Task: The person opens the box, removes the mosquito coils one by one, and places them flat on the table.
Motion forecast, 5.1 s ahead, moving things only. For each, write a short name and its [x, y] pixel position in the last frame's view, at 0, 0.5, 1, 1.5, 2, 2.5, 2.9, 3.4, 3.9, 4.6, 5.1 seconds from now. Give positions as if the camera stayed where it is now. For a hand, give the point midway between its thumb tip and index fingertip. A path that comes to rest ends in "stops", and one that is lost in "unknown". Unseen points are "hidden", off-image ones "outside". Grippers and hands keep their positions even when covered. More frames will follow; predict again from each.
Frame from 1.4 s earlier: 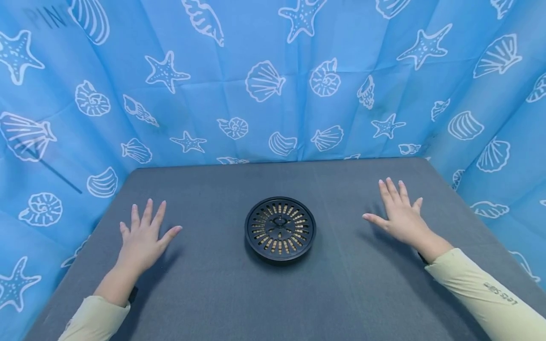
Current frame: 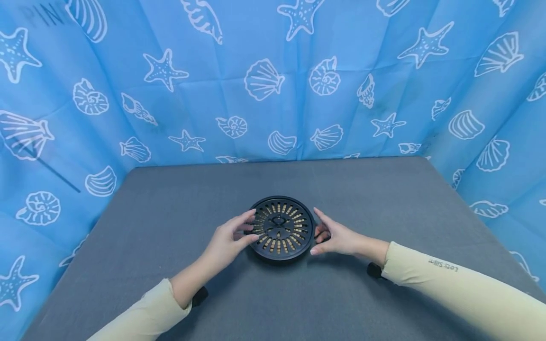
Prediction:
left hand: [262, 223] [278, 217] [285, 215] [288, 218] [287, 217] [287, 217] [287, 217] [287, 216] [287, 215] [287, 215] [274, 206]

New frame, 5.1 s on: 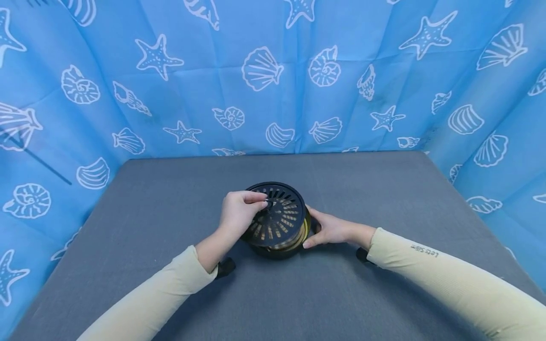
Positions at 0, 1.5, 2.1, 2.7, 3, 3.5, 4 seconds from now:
black slotted round lid: [270, 214] [206, 219] [198, 226] [197, 231] stops
left hand: [272, 199] [205, 207] [197, 215] [197, 220] [191, 217] [189, 202] [226, 201]
right hand: [304, 221] [304, 220] [304, 220] [304, 220] [305, 220] [320, 211] [319, 206]

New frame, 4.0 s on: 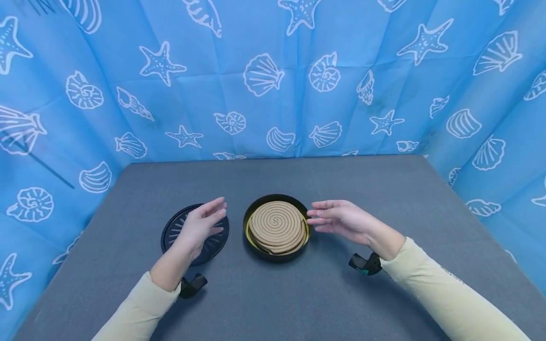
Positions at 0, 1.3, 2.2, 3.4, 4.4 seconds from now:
tan spiral mosquito coil: [276, 224] [273, 221] [270, 224] [282, 212] [310, 184]
left hand: [227, 204] [252, 214] stops
right hand: [320, 209] [309, 209] [294, 212] [302, 206] [331, 181]

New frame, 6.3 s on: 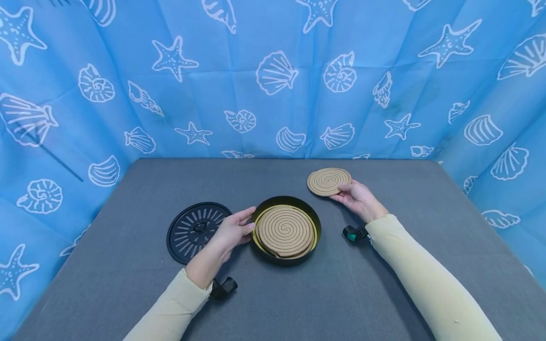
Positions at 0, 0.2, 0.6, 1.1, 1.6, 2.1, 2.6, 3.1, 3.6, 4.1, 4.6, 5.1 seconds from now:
right hand: [348, 181] [350, 184] [356, 183] [367, 186] [374, 189] [361, 193] [337, 200] [321, 201] [316, 200] unknown

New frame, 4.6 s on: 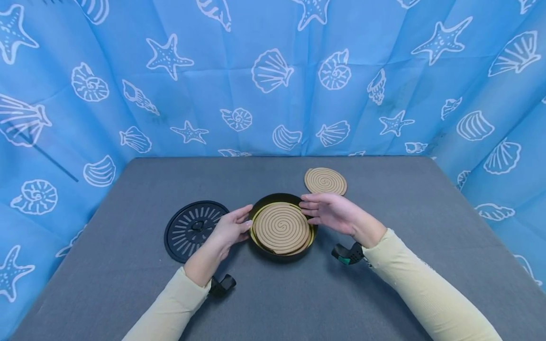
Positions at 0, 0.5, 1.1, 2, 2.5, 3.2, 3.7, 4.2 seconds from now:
tan spiral mosquito coil: [282, 226] [282, 227] [278, 226] [277, 226] [283, 224] [310, 209] [331, 192] [354, 175]
right hand: [310, 198] [310, 197] [304, 196] [294, 212] [301, 210] [331, 197] [354, 182] [378, 168]

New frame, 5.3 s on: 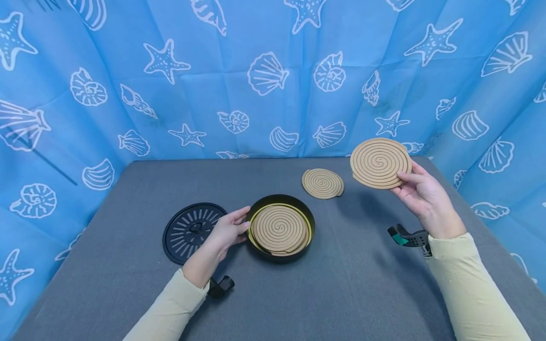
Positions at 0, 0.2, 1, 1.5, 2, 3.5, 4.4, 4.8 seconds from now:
tan spiral mosquito coil: [381, 163] [383, 163] [385, 168] [379, 174] [375, 174] [373, 182] stops
right hand: [405, 162] [406, 162] [407, 169] [402, 172] [397, 174] [417, 189] [407, 183] [400, 182]

